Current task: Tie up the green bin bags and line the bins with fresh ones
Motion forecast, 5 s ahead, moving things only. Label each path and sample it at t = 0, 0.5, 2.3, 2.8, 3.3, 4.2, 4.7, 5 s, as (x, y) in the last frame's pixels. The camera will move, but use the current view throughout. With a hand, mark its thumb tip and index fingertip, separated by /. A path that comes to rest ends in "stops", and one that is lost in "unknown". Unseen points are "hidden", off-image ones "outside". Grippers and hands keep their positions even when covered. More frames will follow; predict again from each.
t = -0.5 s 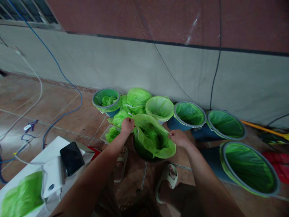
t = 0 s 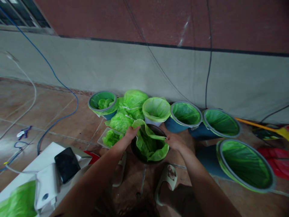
green bin bag with white drawstring: (150, 143) (148, 142) (146, 146) (146, 146) (147, 146) (147, 148) (148, 145) (147, 149)
left hand: (138, 128)/(138, 131) (131, 134)/(132, 131) (151, 125)/(151, 130) (145, 124)/(146, 126) (145, 125)/(146, 126) (155, 133)/(156, 135) (150, 128)/(152, 132) (156, 135)/(155, 139)

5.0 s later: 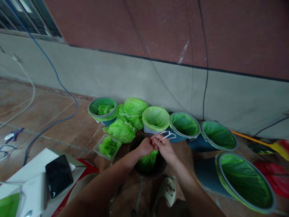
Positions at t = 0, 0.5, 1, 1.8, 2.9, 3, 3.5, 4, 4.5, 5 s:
left hand: (156, 145)/(156, 150) (154, 141)/(154, 147) (154, 146)/(160, 146) (152, 142)/(154, 143) (152, 144)/(154, 150) (155, 148)/(157, 151) (154, 140)/(154, 148) (153, 144)/(153, 144) (154, 141)/(158, 141) (157, 141)/(157, 143)
right hand: (153, 138)/(152, 139) (156, 143)/(155, 147) (158, 142)/(155, 142) (158, 144)/(157, 146) (154, 142)/(157, 148) (154, 142)/(157, 147) (153, 142)/(152, 143) (153, 150)/(158, 154) (157, 142)/(156, 145) (157, 141)/(157, 144)

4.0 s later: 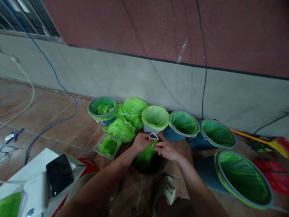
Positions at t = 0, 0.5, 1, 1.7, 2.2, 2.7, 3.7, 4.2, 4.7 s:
left hand: (152, 142)/(152, 143) (153, 140)/(157, 140) (156, 140)/(156, 141) (156, 141)/(156, 142) (156, 141)/(156, 143) (153, 143)/(152, 145) (152, 145)/(150, 141) (152, 146)/(153, 149) (148, 126)/(146, 134)
right hand: (153, 148)/(157, 153) (156, 141)/(155, 144) (156, 140)/(156, 142) (155, 141)/(154, 143) (156, 142)/(152, 142) (158, 143)/(155, 144) (154, 151)/(150, 149) (156, 138)/(158, 133) (149, 142)/(147, 140)

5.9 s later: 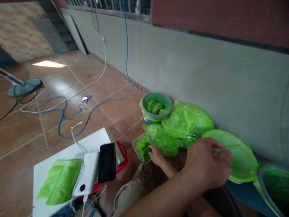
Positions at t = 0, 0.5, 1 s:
left hand: (226, 152)/(225, 151) (219, 149)/(219, 149) (218, 170)/(213, 149)

